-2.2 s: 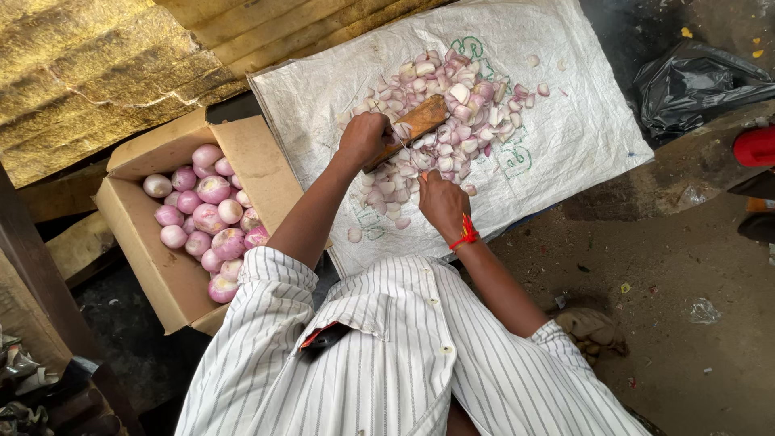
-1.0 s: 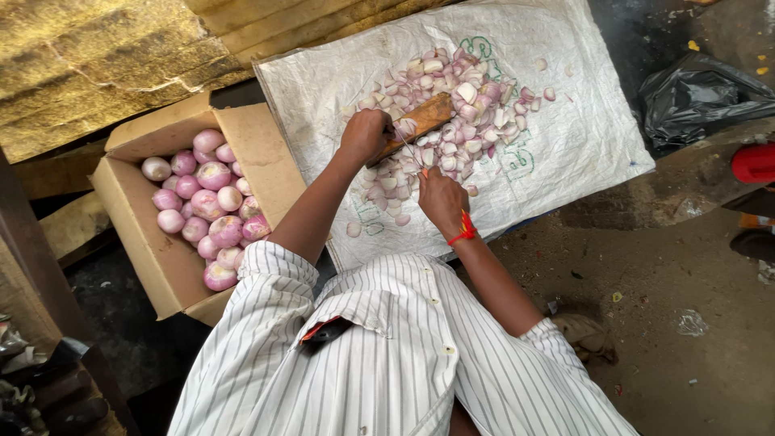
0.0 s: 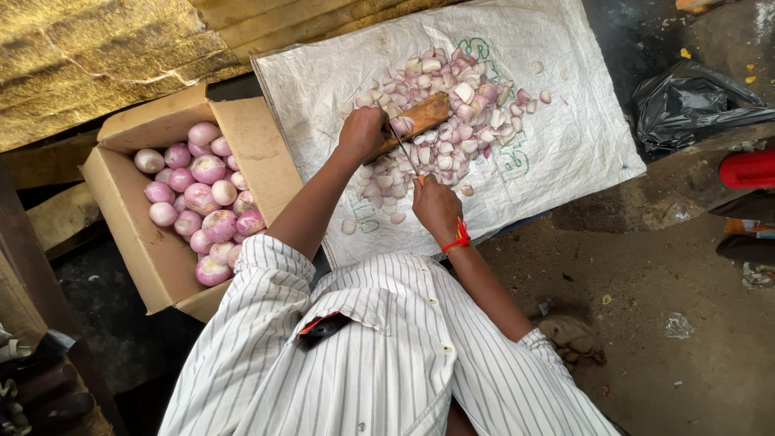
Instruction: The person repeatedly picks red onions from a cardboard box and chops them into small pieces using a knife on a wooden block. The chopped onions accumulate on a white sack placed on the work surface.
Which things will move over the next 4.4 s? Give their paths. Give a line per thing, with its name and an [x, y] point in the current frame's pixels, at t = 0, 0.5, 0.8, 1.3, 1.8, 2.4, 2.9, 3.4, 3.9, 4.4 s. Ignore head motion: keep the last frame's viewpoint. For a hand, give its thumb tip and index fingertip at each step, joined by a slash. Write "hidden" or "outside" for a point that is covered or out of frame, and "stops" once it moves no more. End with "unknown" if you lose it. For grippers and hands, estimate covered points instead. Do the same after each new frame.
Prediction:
knife with orange handle: [406, 154] [402, 145] [404, 167] [453, 123] [403, 146] [419, 148] [425, 147] [444, 151] [432, 133] [435, 136]
peeled red onion: [251, 222] [251, 222] [251, 222] [251, 222] [251, 222] [223, 198] [258, 172] [322, 161] [400, 182] [408, 187]
left hand: [383, 134]/[383, 130] [382, 134]/[388, 131] [364, 180]/[364, 170] [126, 200]/[124, 194] [232, 205]/[220, 182] [213, 190]/[219, 192] [246, 156]/[264, 151] [336, 178]/[335, 141] [411, 207]/[415, 165] [418, 211]/[425, 170]
right hand: [416, 183]/[428, 192] [414, 179]/[425, 187] [409, 191]/[422, 198] [458, 159]/[463, 167] [421, 186]/[430, 193] [430, 196]/[434, 204] [433, 194]/[436, 204] [433, 202]/[436, 205] [421, 193]/[426, 181] [426, 193]/[429, 186]

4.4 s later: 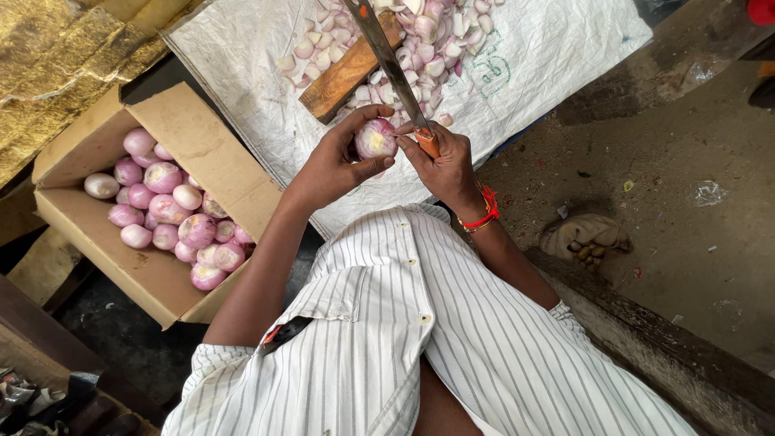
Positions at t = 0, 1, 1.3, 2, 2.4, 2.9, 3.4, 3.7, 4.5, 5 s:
knife with orange handle: [394, 70] [622, 132] [652, 136] [412, 108] [376, 96] [368, 102] [370, 97] [370, 95] [366, 85] [393, 76]
peeled red onion: [375, 140] [341, 132] [334, 114] [349, 91] [348, 87] [351, 85] [356, 80] [359, 83] stops
left hand: [394, 165]/[392, 115] [357, 139]/[346, 108] [352, 134]/[333, 94] [356, 109]/[348, 68] [345, 100]/[330, 76] [343, 94]/[339, 73] [350, 92]/[344, 79] [347, 91]/[346, 76] [363, 89]/[350, 71] [364, 93]/[353, 72]
right hand: [400, 141]/[403, 132] [582, 180]/[582, 181] [594, 175]/[600, 182] [421, 156]/[425, 154] [396, 147]/[404, 145] [390, 145]/[403, 151] [387, 135]/[401, 138] [387, 131]/[400, 137] [391, 123]/[397, 143] [414, 130]/[420, 132]

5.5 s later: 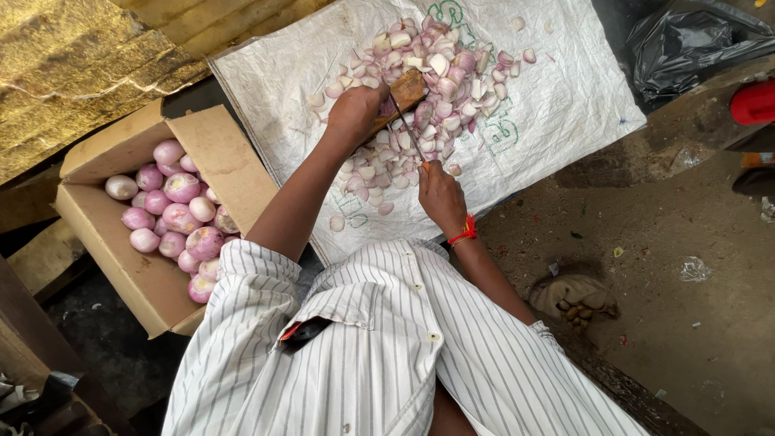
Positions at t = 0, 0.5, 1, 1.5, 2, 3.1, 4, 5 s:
left hand: [374, 108]/[380, 97] [376, 103]/[379, 101] [374, 103]/[375, 103] [376, 104]/[377, 102] [373, 106]/[377, 102] [375, 112]/[376, 107] [355, 131]/[347, 110] [379, 119]/[375, 112]

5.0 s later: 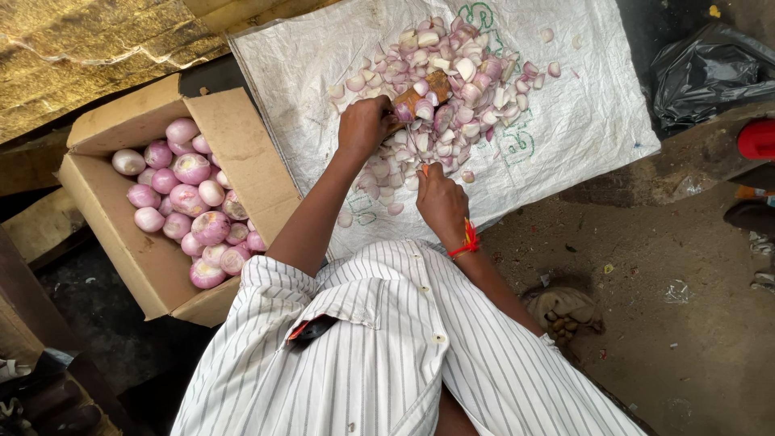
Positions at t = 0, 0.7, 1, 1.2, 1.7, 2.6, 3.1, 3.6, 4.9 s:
knife with orange handle: [412, 139] [425, 151] [425, 151] [421, 136] [416, 132] [409, 133] [408, 134] [405, 130] [407, 152]
left hand: [392, 118]/[388, 111] [405, 121]/[395, 110] [404, 122]/[393, 111] [403, 119]/[394, 110] [403, 120]/[393, 111] [396, 119]/[388, 111] [389, 115]/[388, 110] [388, 113]/[386, 109] [343, 103]/[341, 79]
right hand: [417, 173]/[429, 180] [430, 183]/[441, 190] [430, 178]/[442, 184] [424, 164]/[436, 170] [422, 161]/[433, 166] [418, 160]/[431, 165] [417, 163]/[429, 169] [416, 166]/[429, 171] [412, 185]/[423, 188]

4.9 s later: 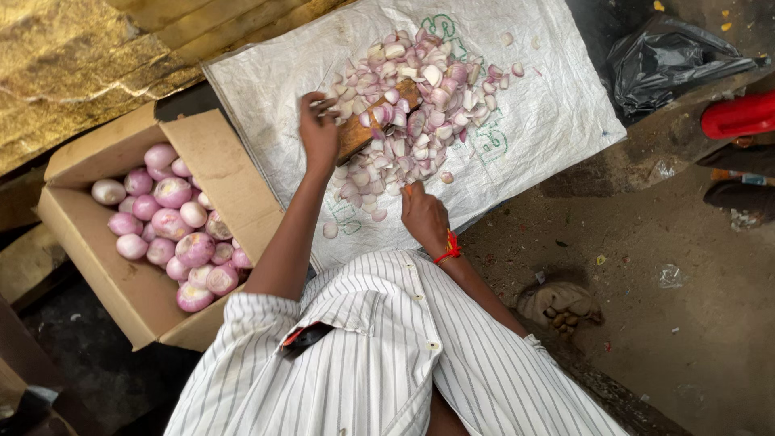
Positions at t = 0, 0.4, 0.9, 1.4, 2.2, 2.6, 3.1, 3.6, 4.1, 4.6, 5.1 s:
knife with orange handle: [394, 157] [403, 138] [418, 141] [471, 139] [357, 181] [368, 161] [414, 145] [420, 134] [473, 115] [410, 133] [403, 152]
red onion half: hidden hidden hidden hidden [262, 123] [253, 145] [251, 141] [339, 131] [371, 132] [378, 123] [379, 124]
left hand: [327, 114]/[323, 92] [335, 108]/[334, 93] [377, 127]/[378, 117] [421, 135]/[420, 121] [252, 124]/[248, 97] [248, 146]/[247, 132] [256, 146]/[250, 129] [343, 140]/[340, 115] [369, 141]/[369, 123] [378, 128]/[375, 113] [370, 123]/[374, 116]
right hand: [401, 189]/[413, 192] [407, 175]/[417, 178] [417, 177]/[425, 181] [467, 187]/[469, 194] [382, 213]/[391, 213] [393, 199]/[402, 201] [421, 174]/[426, 179] [430, 171]/[432, 174] [469, 159]/[468, 168] [421, 180]/[425, 180] [412, 183]/[421, 186]

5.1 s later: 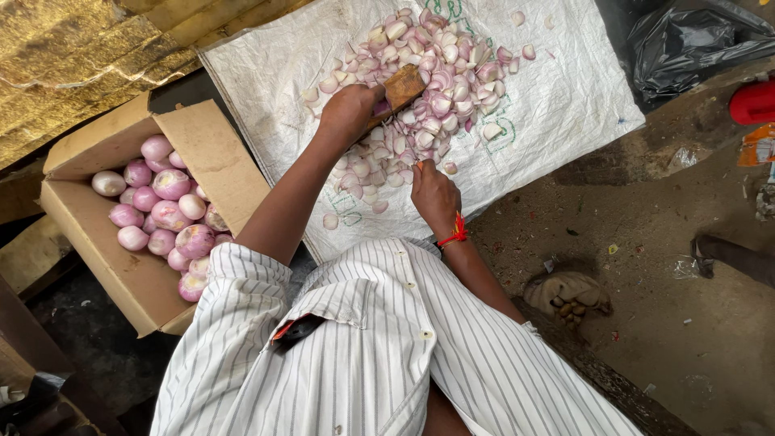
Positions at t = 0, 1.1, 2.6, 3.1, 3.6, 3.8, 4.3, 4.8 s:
knife with orange handle: [404, 136] [398, 124] [394, 123] [395, 123] [394, 122] [397, 132] [394, 128] [391, 124]
right hand: [414, 168]/[423, 171] [410, 155]/[423, 159] [407, 155]/[420, 159] [404, 149]/[418, 155] [407, 151]/[421, 156] [408, 156]/[422, 161] [406, 155]/[421, 158] [403, 149]/[417, 152]

